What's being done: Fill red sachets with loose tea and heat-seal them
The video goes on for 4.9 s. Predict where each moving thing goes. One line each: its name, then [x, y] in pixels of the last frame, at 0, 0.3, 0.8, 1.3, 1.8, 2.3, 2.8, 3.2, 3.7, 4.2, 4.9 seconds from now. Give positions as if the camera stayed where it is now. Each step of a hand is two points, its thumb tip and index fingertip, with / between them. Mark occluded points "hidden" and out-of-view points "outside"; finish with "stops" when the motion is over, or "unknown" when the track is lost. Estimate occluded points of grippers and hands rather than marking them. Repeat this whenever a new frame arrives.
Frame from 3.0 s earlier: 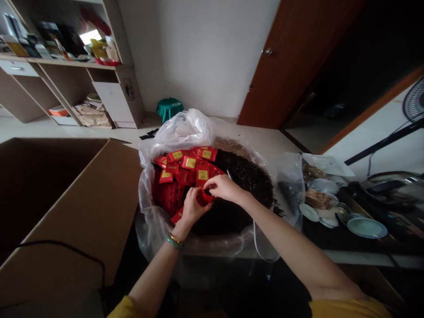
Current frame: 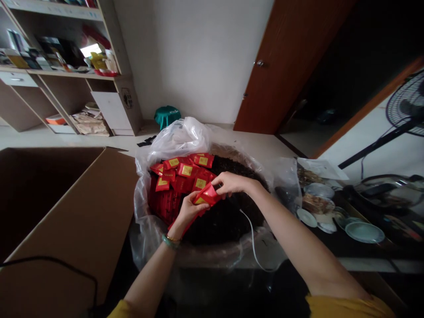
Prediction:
red sachet with yellow label: [206, 197] [206, 198] [205, 192] [205, 193] [203, 200] [206, 199] [210, 204] [209, 196] [204, 195] [195, 193] [204, 198]
left hand: [211, 206]/[206, 195] [211, 206]/[206, 194] [207, 200]/[204, 195] [207, 200]/[203, 193] [209, 204]/[206, 194] [213, 211]/[210, 197] [215, 219]/[210, 198] [213, 211]/[205, 192] [206, 204]/[198, 187] [202, 198]/[187, 185] [202, 196]/[199, 189]
right hand: [218, 194]/[209, 196] [219, 192]/[216, 195] [215, 175]/[213, 174] [207, 192]/[205, 188] [205, 190]/[214, 195] [208, 179]/[208, 190] [216, 204]/[210, 204] [216, 194]/[209, 193] [210, 188]/[206, 187] [216, 192]/[212, 187] [204, 193]/[205, 194]

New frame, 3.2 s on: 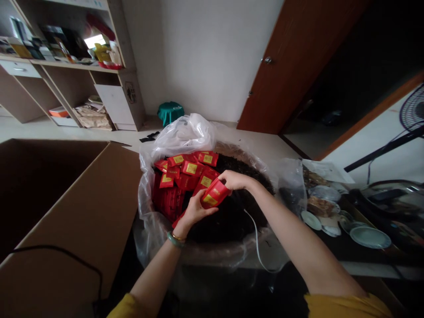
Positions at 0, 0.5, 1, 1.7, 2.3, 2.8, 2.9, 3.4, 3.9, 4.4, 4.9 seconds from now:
red sachet with yellow label: [214, 194] [209, 193] [200, 191] [208, 197] [206, 198] [204, 194] [204, 195] [205, 201] stops
black handheld heat sealer with white cord: hidden hidden hidden hidden hidden [228, 181] [229, 177] [210, 187] [209, 186] stops
left hand: [217, 210]/[209, 190] [210, 202]/[203, 185] [206, 196]/[191, 182] [207, 194]/[203, 187] [214, 198]/[211, 196] [212, 194]/[208, 189] [211, 194]/[209, 191] [213, 197]/[212, 194] [215, 202]/[213, 195] stops
right hand: [221, 193]/[214, 192] [216, 187]/[211, 185] [221, 190]/[217, 186] [209, 191]/[210, 193] [212, 180]/[211, 182] [227, 188]/[231, 177] [227, 183]/[228, 173] [212, 194]/[207, 186] [212, 190]/[209, 189] stops

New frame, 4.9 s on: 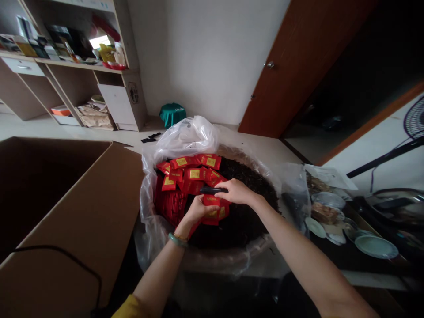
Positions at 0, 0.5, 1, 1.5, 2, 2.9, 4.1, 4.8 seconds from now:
black handheld heat sealer with white cord: [215, 190] [214, 191] [213, 190] [236, 183] [242, 191] stops
left hand: [220, 207]/[218, 201] [210, 193]/[211, 189] [209, 193]/[208, 187] [208, 192]/[207, 194] [195, 187]/[205, 187] [191, 194]/[188, 185] [210, 199]/[209, 187] [208, 210]/[209, 193]
right hand: [216, 195]/[213, 192] [216, 195]/[214, 194] [214, 196]/[211, 193] [236, 186]/[241, 180] [208, 182]/[211, 186] [201, 216]/[198, 215] [222, 196]/[219, 195] [214, 199]/[218, 210]

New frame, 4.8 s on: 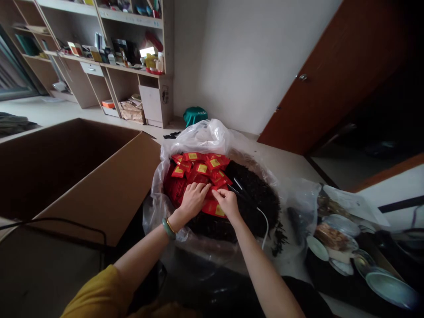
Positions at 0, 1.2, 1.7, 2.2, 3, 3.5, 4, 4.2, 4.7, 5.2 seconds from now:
red sachet with yellow label: [211, 204] [214, 206] [215, 207] [214, 206] [210, 205] [208, 203] [208, 196] [206, 196] [204, 192] [210, 193]
left hand: [206, 199]/[211, 185] [216, 203]/[216, 188] [214, 201]/[216, 190] [214, 205]/[215, 194] [206, 210]/[209, 198] [207, 209]/[207, 198] [207, 201]/[205, 191] [206, 199]/[204, 190] [205, 197]/[202, 188] [212, 197]/[207, 187]
right hand: [213, 189]/[215, 200] [213, 191]/[214, 194] [210, 193]/[210, 197] [214, 194]/[210, 198] [210, 197]/[207, 203] [211, 195]/[209, 203] [203, 236]/[198, 211] [203, 235]/[198, 212] [210, 224]/[203, 211] [224, 191]/[217, 180]

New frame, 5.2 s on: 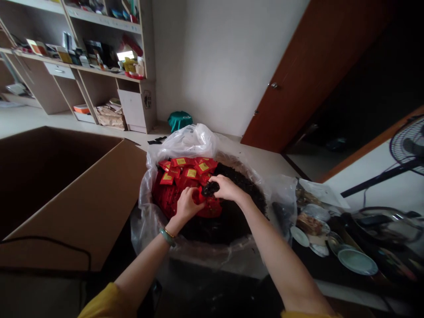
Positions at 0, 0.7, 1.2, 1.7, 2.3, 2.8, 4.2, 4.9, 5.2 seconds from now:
red sachet with yellow label: [201, 198] [200, 197] [200, 198] [203, 200] [205, 199] [201, 195] [202, 191] [197, 188] [198, 190]
handful of dark tea leaves: [210, 188] [204, 188] [201, 191] hidden hidden hidden hidden hidden hidden
left hand: [203, 201]/[198, 191] [205, 200]/[199, 190] [203, 199]/[198, 188] [204, 208]/[200, 194] [206, 206]/[203, 192] [206, 203]/[201, 200] [205, 198]/[198, 192] stops
right hand: [215, 194]/[207, 184] [203, 192]/[198, 187] [200, 205]/[199, 198] [206, 196]/[206, 200] [209, 195]/[206, 196] [217, 178]/[218, 181] [209, 188]/[205, 188] [206, 185]/[202, 179] [194, 183]/[201, 189]

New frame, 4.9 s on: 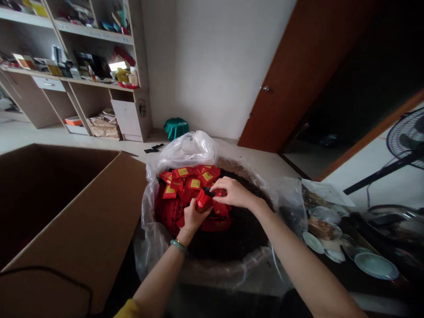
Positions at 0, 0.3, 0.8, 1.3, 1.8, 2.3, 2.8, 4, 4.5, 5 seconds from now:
red sachet with yellow label: [204, 201] [205, 203] [203, 205] [205, 205] [207, 206] [206, 207] [204, 204] [207, 202] [207, 207] [205, 216]
left hand: [210, 206]/[200, 205] [211, 209]/[201, 205] [211, 208]/[203, 203] [213, 210]/[205, 202] [214, 212]/[205, 200] [213, 212]/[204, 200] [210, 208]/[202, 200] [214, 209]/[208, 202] [208, 202]/[207, 199] [207, 201]/[206, 199]
right hand: [215, 199]/[210, 192] [201, 197]/[209, 202] [198, 201]/[205, 208] [213, 201]/[207, 206] [213, 205]/[211, 205] [210, 202]/[207, 203] [217, 191]/[212, 185] [210, 199]/[215, 200] [208, 207]/[205, 202] [209, 202]/[209, 206]

